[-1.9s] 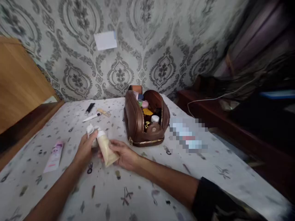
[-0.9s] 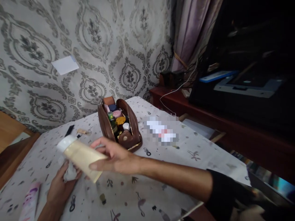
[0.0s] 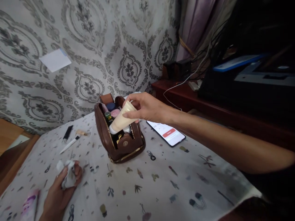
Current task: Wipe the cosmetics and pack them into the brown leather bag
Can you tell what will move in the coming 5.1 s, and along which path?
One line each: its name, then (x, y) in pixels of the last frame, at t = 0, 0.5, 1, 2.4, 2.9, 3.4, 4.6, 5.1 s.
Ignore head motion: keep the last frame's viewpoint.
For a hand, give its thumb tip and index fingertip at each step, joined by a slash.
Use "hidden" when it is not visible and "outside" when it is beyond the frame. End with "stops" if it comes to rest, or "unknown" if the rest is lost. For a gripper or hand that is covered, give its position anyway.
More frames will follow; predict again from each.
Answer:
large cream tube with white cap: (123, 118) (114, 122) stops
crumpled white wipe: (68, 173) (68, 175) (67, 175) (68, 169) (36, 195) (46, 178) hidden hidden
pink and white tube: (29, 207) (29, 207) (29, 207) (29, 207) (41, 205) (56, 202) (70, 183) (70, 183)
left hand: (71, 165)/(77, 163) (71, 166)/(78, 164) (71, 167)/(79, 165) (72, 167)/(75, 157) (38, 196)/(40, 184) (55, 177)/(56, 172) (84, 141)/(91, 135) (72, 135)/(75, 131)
right hand: (124, 115)/(125, 110) (110, 110)/(113, 115) (114, 113)/(116, 115) (88, 195)/(82, 194) (66, 219)/(70, 216) (71, 210)/(75, 191) (77, 200)/(82, 194) (77, 201)/(82, 194)

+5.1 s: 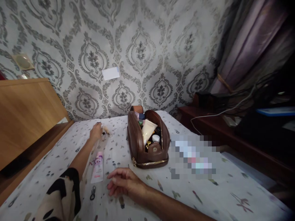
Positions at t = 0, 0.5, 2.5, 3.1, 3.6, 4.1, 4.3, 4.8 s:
crumpled white wipe: hidden hidden (115, 160) (112, 156) (103, 156) (93, 155) (96, 158) (94, 155)
black tube with silver cap: (95, 125) (95, 123) (114, 144) (110, 149) (103, 169) (102, 165) (103, 162) (102, 162)
left hand: (101, 129)/(103, 127) (99, 125)/(97, 126) (113, 161)/(117, 148) (114, 158)/(109, 144) unknown
right hand: (111, 180)/(108, 179) (113, 178)/(108, 178) (114, 166)/(117, 157) (112, 168)/(111, 162) (106, 179)/(101, 172) (104, 183)/(106, 174) (106, 179)/(107, 173) (105, 180)/(106, 172)

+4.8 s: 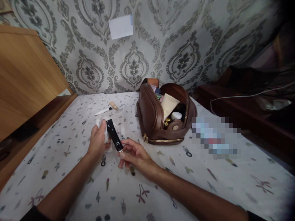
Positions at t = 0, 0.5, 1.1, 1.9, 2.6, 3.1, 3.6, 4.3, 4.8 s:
crumpled white wipe: (103, 128) (113, 134) (110, 131) (109, 132) (126, 145) (108, 129) (113, 132) (121, 136) (109, 131)
black tube with silver cap: (114, 136) (123, 128) (116, 132) (118, 131) (123, 125) (116, 141) (115, 141) (117, 122) (117, 138)
left hand: (108, 118)/(105, 128) (116, 124)/(119, 133) (117, 124)/(118, 130) (113, 124)/(114, 127) (127, 137)/(126, 137) (108, 122)/(107, 121) unknown
right hand: (119, 153)/(118, 145) (125, 144)/(124, 137) (120, 151)/(115, 141) (121, 149)/(121, 134) (124, 143)/(123, 132) (120, 152)/(115, 141) (119, 155)/(116, 149) (126, 144)/(122, 147) (117, 155)/(118, 153)

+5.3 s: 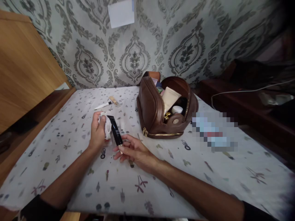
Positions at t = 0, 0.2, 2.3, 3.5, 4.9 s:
crumpled white wipe: (106, 126) (114, 129) (104, 119) (113, 130) (124, 142)
black tube with silver cap: (116, 131) (120, 128) (117, 128) (119, 124) (153, 124)
left hand: (105, 115)/(106, 117) (112, 120)/(112, 122) (112, 116)/(110, 114) (120, 121)/(121, 118) (133, 138)/(131, 135)
right hand: (119, 147)/(118, 141) (121, 143)/(121, 137) (124, 139)/(122, 145) (122, 142)/(124, 140) (149, 136)/(148, 136)

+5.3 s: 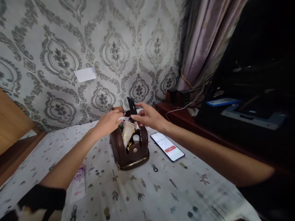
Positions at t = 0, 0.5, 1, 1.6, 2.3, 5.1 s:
crumpled white wipe: (122, 118) (126, 119) (121, 118) (121, 119) (120, 116) (87, 172)
black tube with silver cap: (133, 110) (130, 114) (129, 115) hidden hidden hidden
left hand: (121, 120)/(123, 121) (126, 121)/(125, 122) (122, 120)/(122, 121) (122, 121)/(120, 123) (122, 118)/(122, 119) (94, 175)/(100, 157)
right hand: (129, 117)/(132, 107) (129, 119)/(128, 114) (130, 118)/(131, 114) (132, 116)/(131, 118) (140, 117)/(138, 121) unknown

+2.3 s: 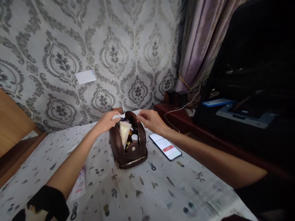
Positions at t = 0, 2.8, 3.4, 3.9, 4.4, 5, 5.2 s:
crumpled white wipe: (118, 117) (87, 170) (89, 169) (90, 169) (62, 158) (77, 155) (81, 154)
left hand: (120, 118)/(121, 119) (94, 174)/(100, 157) unknown

